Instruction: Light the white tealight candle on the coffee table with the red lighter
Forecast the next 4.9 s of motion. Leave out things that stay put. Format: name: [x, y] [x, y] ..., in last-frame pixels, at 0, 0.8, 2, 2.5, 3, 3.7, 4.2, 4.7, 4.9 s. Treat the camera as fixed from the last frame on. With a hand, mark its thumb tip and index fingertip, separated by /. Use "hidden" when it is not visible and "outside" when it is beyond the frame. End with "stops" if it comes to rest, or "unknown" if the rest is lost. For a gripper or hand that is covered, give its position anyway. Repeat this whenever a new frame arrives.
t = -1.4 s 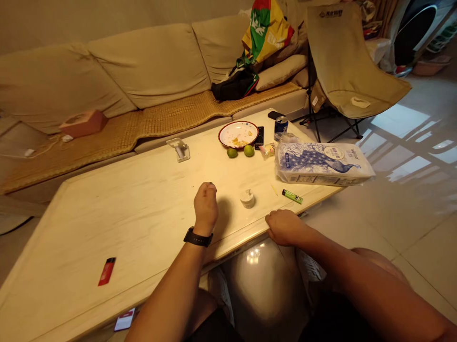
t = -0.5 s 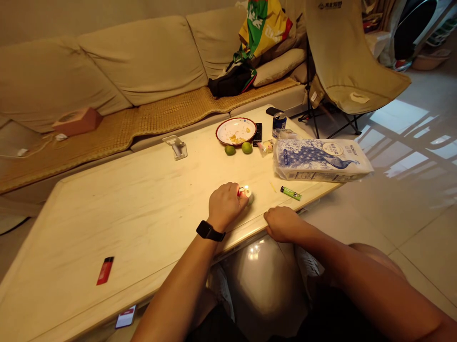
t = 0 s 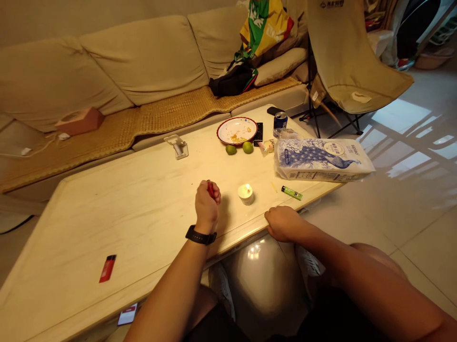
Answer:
red lighter: [211, 189] [187, 192] [192, 190] [219, 192] [242, 190] [234, 189] [204, 191] [216, 191] [222, 191]
left hand: [206, 181]/[216, 192] [176, 181]/[192, 192] [183, 181]/[197, 190] [225, 190]/[223, 196] [245, 191]/[240, 193] [241, 190]/[233, 192] [211, 190]/[208, 196] unknown

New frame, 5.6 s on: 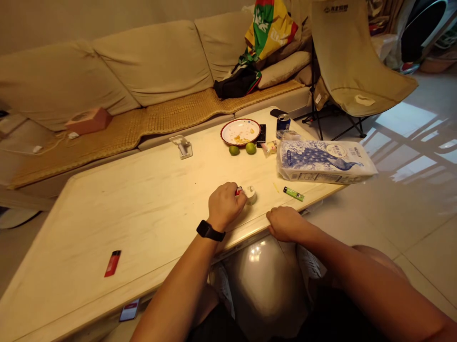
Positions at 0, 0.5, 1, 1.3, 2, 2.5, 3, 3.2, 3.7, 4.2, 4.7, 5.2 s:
red lighter: [239, 191] [244, 190] [244, 192] [244, 192] [189, 185] [193, 191] [187, 192] [188, 192] [194, 182] [210, 177] [260, 198] [270, 185]
left hand: [241, 192]/[237, 196] [245, 192]/[241, 195] [246, 193]/[242, 195] [247, 193]/[242, 196] [198, 180]/[200, 190] [181, 181]/[196, 188] [173, 183]/[193, 189] [178, 183]/[193, 188] [196, 181]/[199, 187] [210, 177]/[216, 178] [262, 206]/[257, 187] [225, 185]/[225, 183]
right hand: [269, 227]/[271, 221] [269, 227]/[271, 221] [270, 227]/[271, 221] [269, 227]/[271, 221] [269, 227]/[271, 221] [269, 226]/[272, 221] [270, 226]/[272, 222] [270, 226]/[272, 221] [270, 226]/[272, 221] [271, 227]/[272, 222] [258, 205]/[253, 203] [269, 189]/[268, 187]

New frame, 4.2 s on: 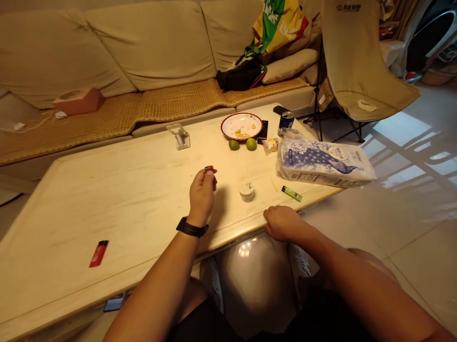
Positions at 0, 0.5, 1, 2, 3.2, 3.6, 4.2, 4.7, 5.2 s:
red lighter: [208, 170] [259, 195] [269, 183] [261, 188] [272, 184] [276, 192] [284, 184] [274, 183] [264, 186]
left hand: [209, 170]/[215, 172] [261, 204]/[257, 184] [224, 180]/[223, 177] [213, 177]/[213, 175] stops
right hand: [266, 226]/[268, 220] [257, 203]/[251, 200] [268, 187]/[267, 185] [256, 190]/[262, 181] [264, 189]/[271, 182] [269, 197]/[278, 196] [275, 187]/[281, 184] [270, 185]/[274, 176] [258, 187]/[263, 176]

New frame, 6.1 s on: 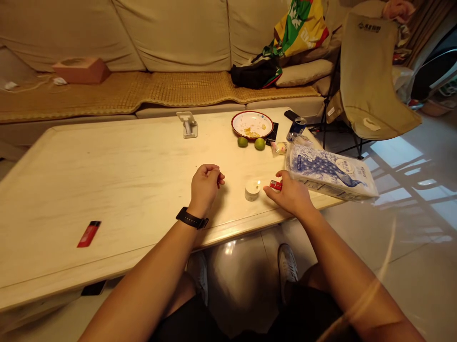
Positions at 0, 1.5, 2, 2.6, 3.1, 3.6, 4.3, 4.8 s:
red lighter: [276, 185] [287, 193] [288, 193] [285, 191] [275, 188] [265, 187] [282, 188] [271, 188]
right hand: [265, 187]/[277, 177] [279, 196]/[289, 185] [280, 196]/[288, 187] [276, 192]/[284, 188] [270, 189]/[277, 179] [261, 187]/[266, 175] [272, 190]/[283, 178] [267, 190]/[273, 178]

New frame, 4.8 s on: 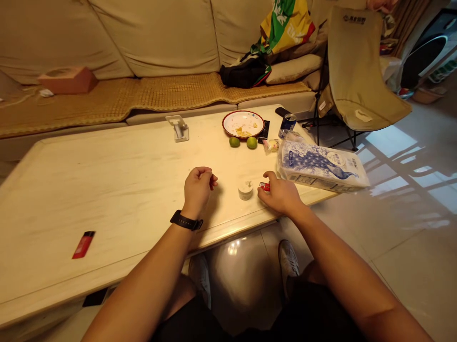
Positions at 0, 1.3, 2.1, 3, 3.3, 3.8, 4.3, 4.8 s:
red lighter: [265, 186] [260, 186] [259, 185] [260, 184] [274, 184] [282, 188] [284, 195] [283, 198]
right hand: [260, 188]/[266, 176] [253, 188]/[263, 174] [252, 186]/[259, 173] [253, 186]/[261, 173] [263, 188]/[274, 174] [273, 191]/[283, 177] [272, 199]/[282, 181] [272, 201]/[280, 184]

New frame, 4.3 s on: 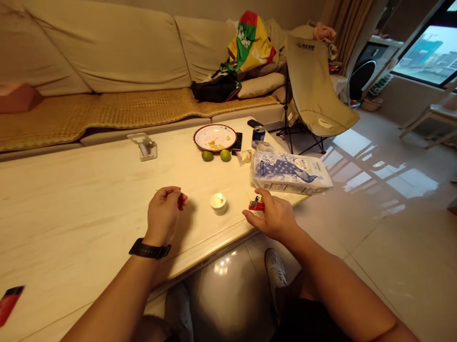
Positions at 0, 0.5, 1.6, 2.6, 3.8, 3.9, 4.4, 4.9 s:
red lighter: [257, 205] [256, 209] [253, 204] [233, 199] [262, 197] [264, 197] stops
right hand: [245, 211]/[255, 191] [245, 214]/[252, 195] [244, 208]/[251, 194] [228, 201]/[233, 187] [253, 200]/[262, 187] [255, 200]/[264, 187] stops

